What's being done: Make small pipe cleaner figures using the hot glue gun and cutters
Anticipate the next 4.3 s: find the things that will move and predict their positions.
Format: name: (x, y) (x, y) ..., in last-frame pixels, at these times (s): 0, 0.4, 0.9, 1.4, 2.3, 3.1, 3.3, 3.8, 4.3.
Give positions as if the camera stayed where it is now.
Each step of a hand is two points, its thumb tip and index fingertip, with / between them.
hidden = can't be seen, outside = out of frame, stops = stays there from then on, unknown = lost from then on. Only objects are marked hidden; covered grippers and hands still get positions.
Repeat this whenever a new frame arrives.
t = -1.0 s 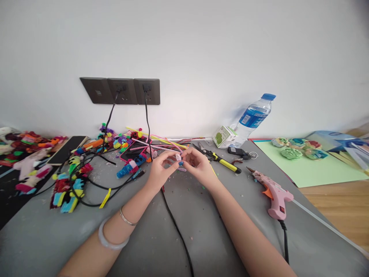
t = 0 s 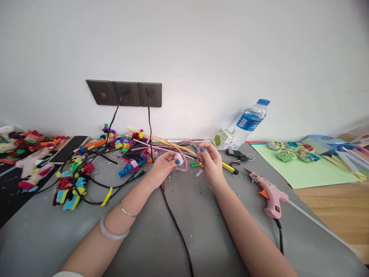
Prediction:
pink hot glue gun: (270, 194) (270, 194) (271, 192) (260, 184) (219, 189) (219, 187) (220, 187) (225, 188) (220, 189)
small pink pipe cleaner figure: (179, 159) (182, 164) (186, 167) (185, 164) (187, 167) (186, 165) (185, 164) (187, 166) (189, 169)
left hand: (181, 160)/(178, 156) (184, 166)/(183, 160) (186, 171)/(186, 165) (185, 167)/(184, 162) (187, 171)/(187, 167) (186, 169)/(185, 163) (185, 167)/(184, 162) (185, 169)/(186, 164) (187, 172)/(188, 167)
right hand: (200, 148)/(199, 148) (262, 177)/(261, 180) (263, 201)/(272, 213) (239, 189)/(242, 198) (219, 196)/(207, 204) (218, 197)/(208, 203) (217, 196)/(208, 202) (221, 197)/(209, 200) (218, 198)/(208, 204)

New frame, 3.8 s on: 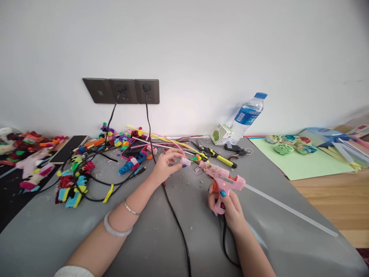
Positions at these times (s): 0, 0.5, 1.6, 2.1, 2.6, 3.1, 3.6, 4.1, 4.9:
pink hot glue gun: (223, 181) (218, 182) (220, 180) (269, 181) (274, 187) (271, 184) stops
small pink pipe cleaner figure: (186, 162) (188, 165) (183, 159) (179, 155) (176, 152) (173, 150) (175, 150) (178, 153) (178, 154)
short light pink pipe cleaner piece: (180, 166) (180, 166) (180, 166) (180, 166) (180, 166) (180, 166) (178, 166) (195, 148) hidden
left hand: (184, 165)/(185, 159) (186, 167)/(187, 162) (182, 162)/(182, 157) (179, 157)/(178, 153) (177, 154)/(173, 150) (174, 151)/(171, 147) (175, 152)/(174, 149) (177, 155)/(176, 151) (178, 157)/(178, 152)
right hand: (219, 190)/(208, 194) (216, 191)/(207, 197) (217, 188)/(207, 191) (258, 181)/(252, 186) (279, 187)/(287, 202) (195, 158)/(195, 160) (185, 166)/(183, 167) (194, 151)/(195, 153) (182, 154)/(184, 158)

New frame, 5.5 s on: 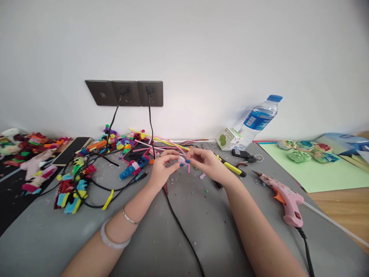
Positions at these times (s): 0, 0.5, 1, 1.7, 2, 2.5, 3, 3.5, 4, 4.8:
small pink pipe cleaner figure: (182, 160) (182, 161) (182, 160) (183, 160) (183, 160) (182, 161) (182, 162) (181, 159) (178, 156) (173, 152)
left hand: (181, 163)/(182, 159) (182, 164)/(182, 161) (180, 162)/(180, 157) (182, 163)/(182, 158) (183, 163)/(183, 159) (183, 163)/(182, 160) (184, 165)/(181, 163) (184, 162)/(183, 158) (178, 157)/(177, 152) (173, 153)/(171, 149)
right hand: (186, 160)/(188, 163) (186, 161)/(186, 165) (202, 168)/(203, 170) (199, 171)/(203, 173) (189, 158)/(190, 158) (185, 160)/(191, 163) (184, 161)/(190, 163) (185, 160)/(192, 160) (196, 160)/(199, 162) (207, 175)/(204, 175)

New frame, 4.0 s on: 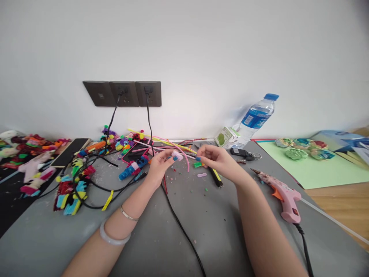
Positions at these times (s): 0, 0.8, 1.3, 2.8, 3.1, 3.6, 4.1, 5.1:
short lilac pipe cleaner piece: (202, 175) (200, 175) (201, 152) hidden hidden hidden hidden hidden
left hand: (177, 156)/(176, 152) (172, 152)/(170, 148) (173, 152)/(172, 149) (182, 161)/(180, 157) stops
right hand: (196, 159)/(198, 161) (206, 174)/(203, 174) (200, 154)/(203, 156) (185, 159)/(190, 162) (184, 158)/(191, 162) (183, 157)/(187, 159) (182, 158)/(184, 158) (182, 158)/(182, 157)

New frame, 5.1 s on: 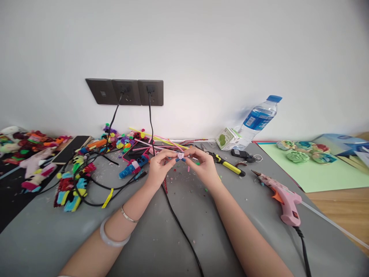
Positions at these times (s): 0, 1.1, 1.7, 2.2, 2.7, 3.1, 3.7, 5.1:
small pink pipe cleaner figure: (180, 155) (181, 156) (181, 155) (181, 156) (183, 154) (187, 151) (183, 153) (181, 154)
left hand: (178, 159)/(178, 156) (178, 159)/(177, 159) (179, 157)/(178, 157) (179, 161)/(179, 150) (179, 159)/(177, 154) (169, 150)/(166, 152) (175, 155)/(174, 149) (177, 157)/(177, 155)
right hand: (183, 157)/(183, 157) (183, 158)/(184, 158) (182, 157)/(184, 157) (182, 156)/(181, 151) (185, 154)/(185, 152) (188, 152)/(189, 148) (185, 154)/(186, 151) (184, 155)/(185, 152)

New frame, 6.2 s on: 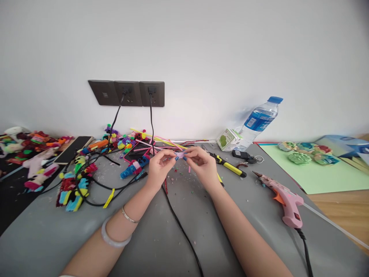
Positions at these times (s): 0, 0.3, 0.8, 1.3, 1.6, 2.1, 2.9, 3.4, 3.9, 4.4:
right hand: (185, 158)/(186, 159) (185, 157)/(186, 153) (187, 157)/(185, 160) (187, 158)/(186, 160) (187, 157)/(184, 156) (186, 158)/(182, 158) (186, 158)/(182, 160) (186, 158)/(183, 153) stops

